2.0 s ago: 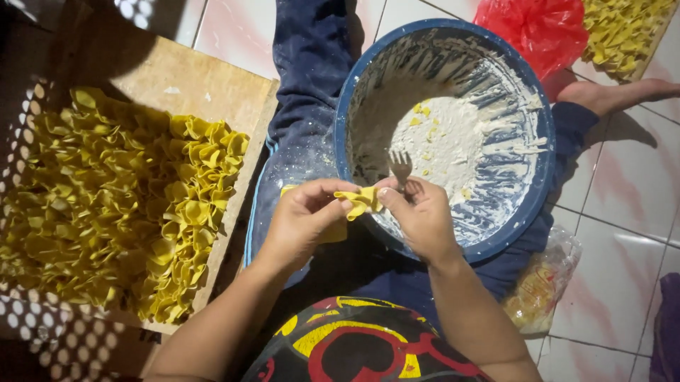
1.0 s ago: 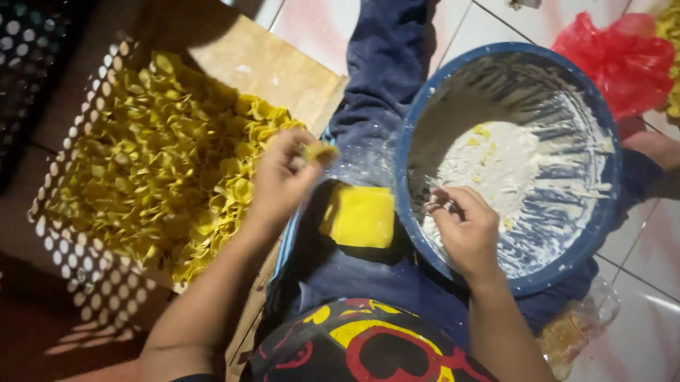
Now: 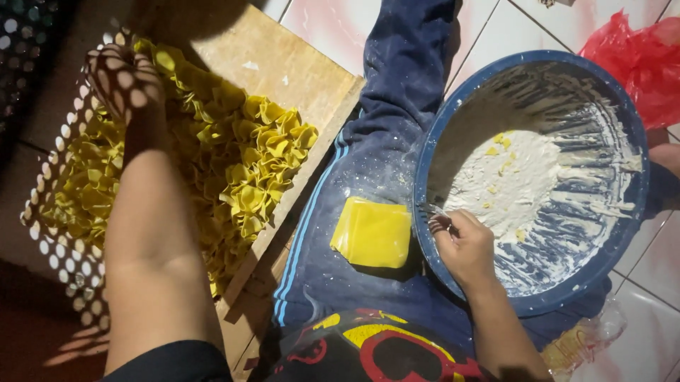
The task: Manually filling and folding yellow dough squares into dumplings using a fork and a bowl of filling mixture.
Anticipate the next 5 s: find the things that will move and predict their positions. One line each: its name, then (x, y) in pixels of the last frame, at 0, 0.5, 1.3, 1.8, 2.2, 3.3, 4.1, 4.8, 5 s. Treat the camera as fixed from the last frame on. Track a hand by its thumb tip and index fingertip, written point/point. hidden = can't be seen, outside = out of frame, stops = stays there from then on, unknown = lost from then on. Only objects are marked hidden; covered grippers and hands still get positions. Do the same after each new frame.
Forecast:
metal fork: (438, 214) (457, 199) (451, 202) (446, 188) (465, 185) (459, 212) (463, 229) (451, 257) (457, 256)
yellow dough square: (376, 233) (376, 233) (392, 224) (388, 218) (400, 207) (398, 202) (427, 227) (461, 235) (460, 239)
left hand: (132, 55)/(134, 57) (376, 240)/(381, 234) (368, 209)/(377, 213) (361, 204)/(363, 210) (371, 192)/(376, 201) (358, 185)/(374, 181) (394, 202)/(405, 209) (425, 220)/(442, 222) (430, 224)/(446, 229)
right hand: (440, 229)/(435, 221) (470, 222)/(469, 211) (461, 207)/(453, 207) (453, 195)/(445, 197) (477, 204)/(470, 195) (474, 222)/(469, 224) (479, 240)/(480, 230) (460, 246)/(460, 241) (462, 259)/(470, 232)

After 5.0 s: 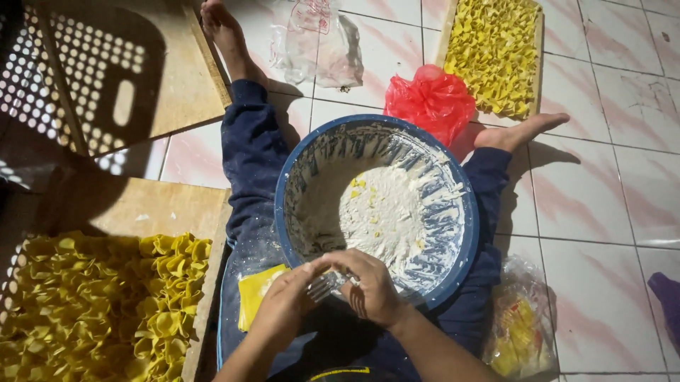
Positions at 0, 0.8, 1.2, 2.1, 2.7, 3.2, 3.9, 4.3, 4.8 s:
metal fork: (329, 282) (344, 296) (333, 292) (343, 264) (346, 251) (342, 252) (351, 224) (342, 216) (339, 214)
yellow dough square: (324, 267) (327, 281) (323, 277) (333, 269) (224, 238) (206, 223) hidden hidden hidden
yellow dough square: (256, 293) (256, 293) (256, 293) (256, 293) (256, 293) (256, 293) (256, 293) (252, 288) (231, 275)
left hand: (308, 268)/(331, 264) (323, 280)/(327, 269) (320, 282)/(327, 269) (326, 288)/(326, 260) (224, 245)/(225, 240) (208, 226)/(197, 212) (289, 323)/(282, 308) (281, 318)/(283, 314) (212, 273)/(226, 271)
right hand: (340, 282)/(325, 259) (342, 286)/(328, 274) (331, 281)/(323, 271) (345, 277)/(339, 261) (349, 261)/(344, 244) (344, 259)/(337, 254) (366, 232)/(364, 228) (362, 223)/(361, 224) (345, 218)/(345, 220)

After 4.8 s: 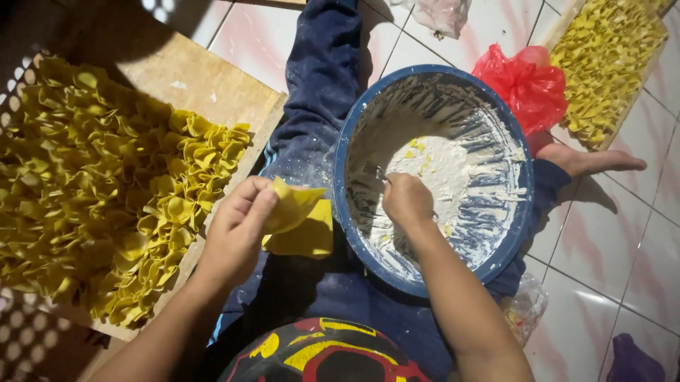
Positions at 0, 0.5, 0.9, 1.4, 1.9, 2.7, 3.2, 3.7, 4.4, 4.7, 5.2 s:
metal fork: (382, 177) (385, 174) (370, 198) (369, 211) (388, 217) (408, 194) (370, 203) (392, 205) (410, 189) (399, 190) (393, 179)
yellow dough square: (291, 205) (307, 189) (339, 186) (352, 214) (359, 213) (366, 214) (368, 211) (244, 125) (238, 116) stops
yellow dough square: (304, 233) (304, 233) (304, 233) (304, 233) (304, 233) (304, 233) (304, 233) (304, 233) (304, 233) (304, 233) (322, 221)
left hand: (267, 192)/(281, 196) (292, 170)/(303, 169) (306, 173)/(325, 169) (350, 184)/(368, 184) (355, 206)/(360, 191) (360, 216)/(362, 198) (358, 219)/(367, 204) (252, 123)/(246, 121) (287, 203)/(287, 197) (328, 252)/(322, 253) (322, 235)/(317, 232)
right hand: (389, 184)/(385, 185) (395, 191)/(390, 182) (387, 214)/(384, 201) (365, 204)/(368, 194) (369, 216)/(368, 206) (382, 210)/(380, 204) (361, 208)/(363, 204) (394, 217)/(385, 205) (419, 199)/(423, 200) (406, 196)/(410, 198) (404, 191)/(397, 188)

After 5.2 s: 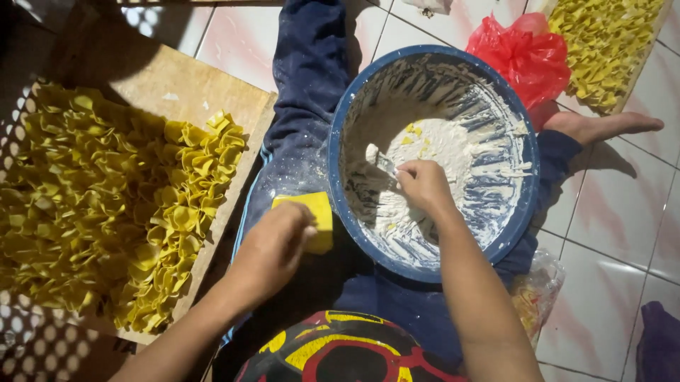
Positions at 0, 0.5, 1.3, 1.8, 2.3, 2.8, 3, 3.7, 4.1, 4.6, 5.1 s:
metal fork: (389, 167) (389, 153) (365, 193) (350, 217) (377, 220) (363, 211) (394, 197) (372, 204) (387, 192) (378, 197) (377, 192)
yellow dough square: (308, 215) (297, 183) (318, 184) (354, 206) (362, 216) (354, 215) (366, 214) (387, 206) (237, 125) (220, 116) hidden
left hand: (314, 230)/(309, 227) (253, 165)/(263, 187) (279, 165)/(306, 165) (337, 176)/(350, 208) (338, 207)/(348, 194) (339, 212)/(344, 196) (345, 217)/(348, 197) (356, 219)/(366, 210) (234, 128)/(229, 120) (212, 119)/(205, 122) (239, 125)/(231, 130)
right hand: (401, 178)/(394, 176) (402, 170)/(395, 166) (383, 203)/(377, 193) (366, 224)/(350, 191) (353, 210)/(355, 200) (355, 207)/(353, 189) (371, 201)/(370, 198) (371, 204)/(360, 200) (389, 205)/(387, 195) (387, 205)/(381, 199) (388, 205)/(381, 199)

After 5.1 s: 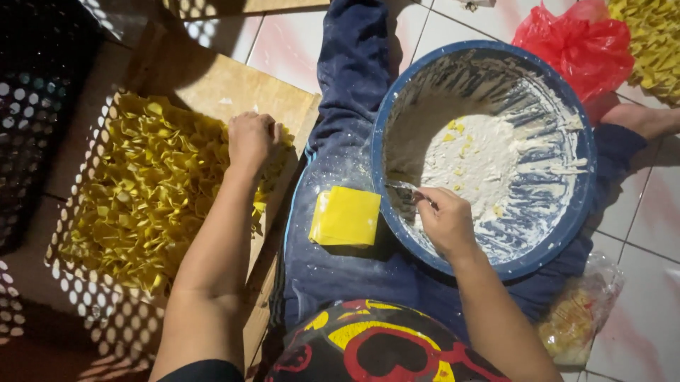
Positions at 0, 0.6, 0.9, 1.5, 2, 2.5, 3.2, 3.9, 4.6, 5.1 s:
metal fork: (409, 188) (415, 189) (440, 190) (444, 209) (435, 195) (427, 202) (421, 216) (435, 234) (408, 242) (451, 218)
yellow dough square: (350, 216) (350, 216) (364, 216) (354, 211) (364, 205) (365, 204) (386, 194) (409, 230) (416, 231) (429, 225)
left hand: (278, 128)/(271, 133) (378, 248)/(379, 238) (385, 245)/(381, 245) (336, 203)/(347, 204) (350, 197)/(349, 212) (348, 193)/(353, 211) (355, 178)/(374, 185) (389, 195)/(408, 199) (406, 233)/(405, 213) (419, 217)/(415, 203)
right hand: (421, 201)/(413, 195) (428, 204)/(426, 196) (455, 210)/(447, 201) (455, 218)/(457, 218) (455, 211)/(443, 211) (444, 209)/(436, 213) (443, 234)/(441, 223) (446, 239)/(430, 222) (424, 233)/(416, 227) (429, 215)/(425, 211)

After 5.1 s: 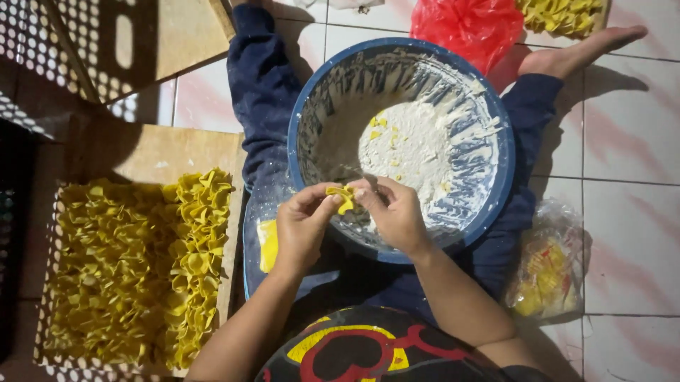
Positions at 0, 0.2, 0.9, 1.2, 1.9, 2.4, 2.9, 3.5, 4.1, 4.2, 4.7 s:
metal fork: (371, 186) (356, 189) (355, 183) (351, 181) (358, 164) (353, 167) (343, 169) (339, 173) (339, 190) (364, 193) (315, 218)
yellow dough square: (342, 197) (346, 193) (225, 178) (171, 166) (163, 174) stops
yellow dough square: (269, 243) (269, 243) (269, 243) (269, 243) (269, 243) (272, 227) (254, 198) (286, 187) (297, 204) (303, 198) (287, 208)
left hand: (344, 195)/(339, 184) (338, 208)/(340, 189) (231, 185)/(227, 174) (175, 174)/(167, 164) (307, 249)/(303, 248) (300, 253)/(302, 250) (239, 191)/(242, 203) (258, 182)/(276, 181) (287, 188)/(315, 181) (296, 200)/(315, 185) (313, 212)/(315, 200)
right hand: (349, 190)/(347, 188) (343, 202)/(345, 188) (358, 192)/(350, 185) (358, 191)/(353, 185) (370, 174)/(373, 180) (364, 170)/(362, 177) (363, 177)/(354, 175) (359, 183)/(350, 173) (327, 195)/(326, 185) (330, 195)/(329, 184) (308, 219)/(308, 202)

